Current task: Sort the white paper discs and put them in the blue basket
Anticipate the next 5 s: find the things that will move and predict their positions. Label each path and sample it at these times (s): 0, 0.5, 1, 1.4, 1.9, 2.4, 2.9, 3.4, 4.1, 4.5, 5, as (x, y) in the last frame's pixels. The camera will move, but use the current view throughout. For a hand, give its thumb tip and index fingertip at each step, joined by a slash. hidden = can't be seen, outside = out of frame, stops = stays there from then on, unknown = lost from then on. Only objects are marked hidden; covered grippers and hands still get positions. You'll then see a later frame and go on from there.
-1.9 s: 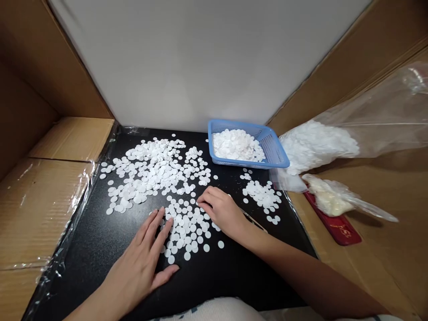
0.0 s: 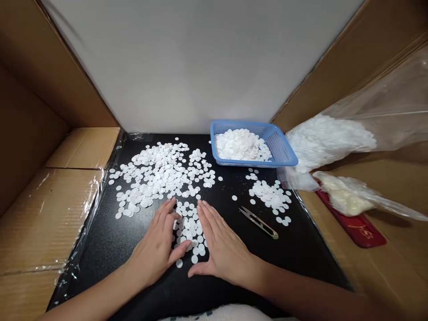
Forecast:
handful of white paper discs: (189, 228) (190, 235) (185, 242) (177, 242) (171, 241) (170, 230) (232, 134) hidden hidden hidden hidden
small bunch of white paper discs: hidden hidden hidden hidden hidden hidden (194, 238) (194, 238) (177, 241) (184, 234) (238, 141)
left hand: (185, 238)/(183, 222) (174, 227)/(175, 223) (188, 209)/(194, 211) (183, 212)/(192, 211) (176, 214)/(184, 217) (170, 207)/(190, 221) (193, 257)/(209, 249) (175, 224)/(181, 218) (173, 237)/(175, 248) (163, 232)/(166, 237) (140, 191)/(123, 171)
right hand: (188, 277)/(197, 206) (194, 278)/(208, 211) (171, 264)/(173, 208) (159, 271)/(168, 205) (159, 252)/(156, 212) (157, 236)/(161, 230) (224, 132)/(222, 136) (214, 169)/(210, 167) (182, 235)/(178, 235) (191, 232)/(182, 241) (235, 139)/(235, 139)

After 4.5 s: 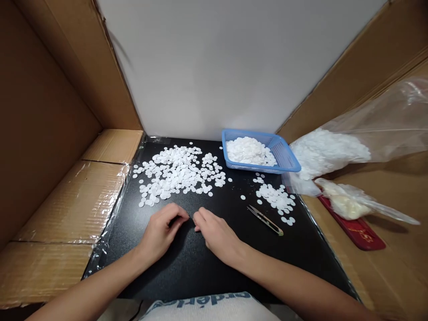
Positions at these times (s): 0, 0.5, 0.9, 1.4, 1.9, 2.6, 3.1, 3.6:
small bunch of white paper discs: (199, 222) (247, 146) hidden hidden hidden hidden hidden hidden
large heap of white paper discs: (177, 172) (177, 172) (177, 170) (174, 172) (180, 174) (188, 182) (188, 179) (184, 177)
left hand: (182, 216)/(185, 221) (160, 183)/(145, 166) (174, 169)/(165, 154) (173, 160)/(171, 158) (185, 188)/(187, 190) (191, 187)/(197, 172) (210, 222)/(216, 200) (206, 226)/(210, 196)
right hand: (204, 222)/(196, 229) (245, 144)/(245, 144) (183, 157)/(179, 150) (171, 154)/(171, 155) (190, 187)/(189, 187) (223, 252)/(211, 238) (218, 244)/(213, 208) (232, 255)/(223, 227)

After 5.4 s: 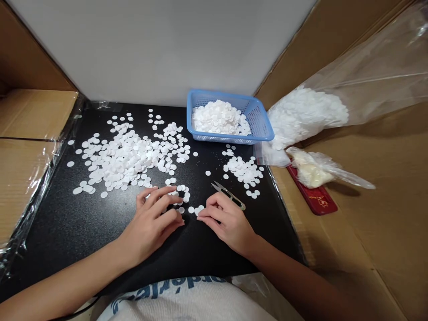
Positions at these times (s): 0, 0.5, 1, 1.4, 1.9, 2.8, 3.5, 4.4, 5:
metal thread snips: (229, 195) (229, 195) (229, 195) (229, 195) (229, 195) (229, 195) (227, 192) (236, 172) (234, 174)
white paper disc: hidden hidden hidden hidden hidden (173, 215) (200, 196) (222, 169) (224, 174)
left hand: (180, 217)/(178, 224) (113, 276)/(121, 266) unknown
right hand: (200, 214)/(198, 220) (215, 216)/(212, 225) (212, 212)/(201, 209) (198, 217)/(202, 223) (195, 207)/(198, 213) (210, 217)/(205, 218) (225, 194)/(225, 187) (235, 174)/(225, 161) (235, 175)/(222, 166)

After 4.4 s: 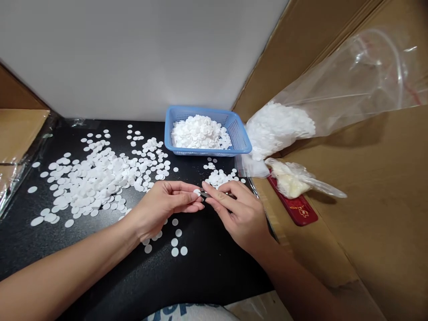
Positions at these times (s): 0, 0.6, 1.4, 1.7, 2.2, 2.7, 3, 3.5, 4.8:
metal thread snips: (210, 197) (208, 199) (210, 198) (226, 190) (183, 242) (172, 253) (201, 220) (203, 195) (201, 201)
white paper disc: (197, 193) (200, 197) (200, 201) (161, 192) hidden hidden hidden hidden hidden
left hand: (205, 194)/(201, 193) (209, 200)/(204, 201) (209, 204)/(206, 201) (168, 196)/(166, 198) (147, 261)/(146, 266) (152, 239)/(153, 241) (155, 241)/(155, 244) (196, 196)/(193, 189) (201, 201)/(200, 200)
right hand: (212, 196)/(201, 183) (212, 197)/(198, 188) (216, 195)/(201, 187) (218, 191)/(214, 181) (190, 229)/(170, 232) (174, 247)/(169, 247) (194, 215)/(189, 221) (207, 198)/(196, 180) (207, 202)/(195, 188)

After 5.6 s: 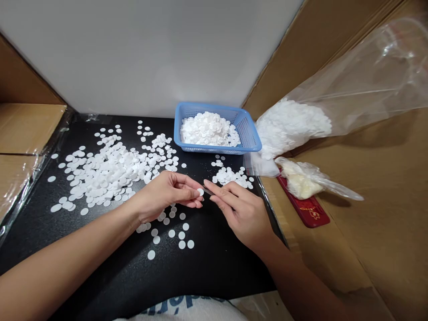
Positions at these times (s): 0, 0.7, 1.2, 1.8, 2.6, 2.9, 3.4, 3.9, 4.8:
metal thread snips: (209, 192) (208, 198) (214, 205) stops
left hand: (208, 192)/(205, 192) (142, 253)/(143, 262) (128, 238)/(133, 241) (140, 236)/(140, 236) (140, 232)/(139, 237) (130, 232)/(131, 238) (130, 245)/(143, 233) (137, 308)/(154, 250) (142, 220)/(143, 225)
right hand: (216, 193)/(206, 179) (203, 200)/(204, 197) (182, 236)/(176, 237) (162, 245)/(163, 250) (168, 229)/(169, 232) (166, 227)/(168, 228) (173, 230)/(172, 237) (164, 225)/(167, 229) (156, 222)/(157, 224)

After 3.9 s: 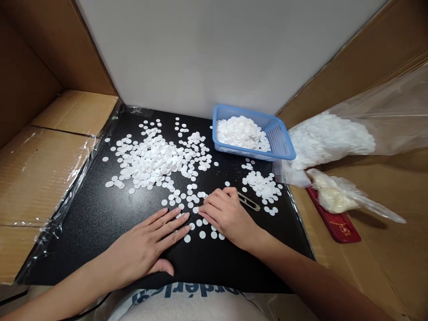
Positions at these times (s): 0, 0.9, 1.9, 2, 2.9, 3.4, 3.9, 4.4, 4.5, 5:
white paper disc: hidden hidden hidden hidden hidden hidden hidden (194, 202) (194, 202) (201, 195)
left hand: (176, 275)/(194, 229) (178, 202)/(180, 207) (189, 242)/(204, 219) (190, 256)/(209, 221) (201, 196)/(202, 191) (196, 199)/(196, 206) (187, 208)/(193, 214) (191, 199)/(190, 202) (192, 199)/(189, 201) (184, 208)/(192, 213)
right hand: (201, 209)/(202, 214) (190, 207)/(193, 208) (210, 204)/(212, 211) (211, 204)/(214, 212) (209, 201)/(214, 204) (207, 204)/(209, 210) (205, 196)/(206, 198) (194, 201)/(192, 204) (193, 201)/(191, 203) (203, 193)/(201, 198)

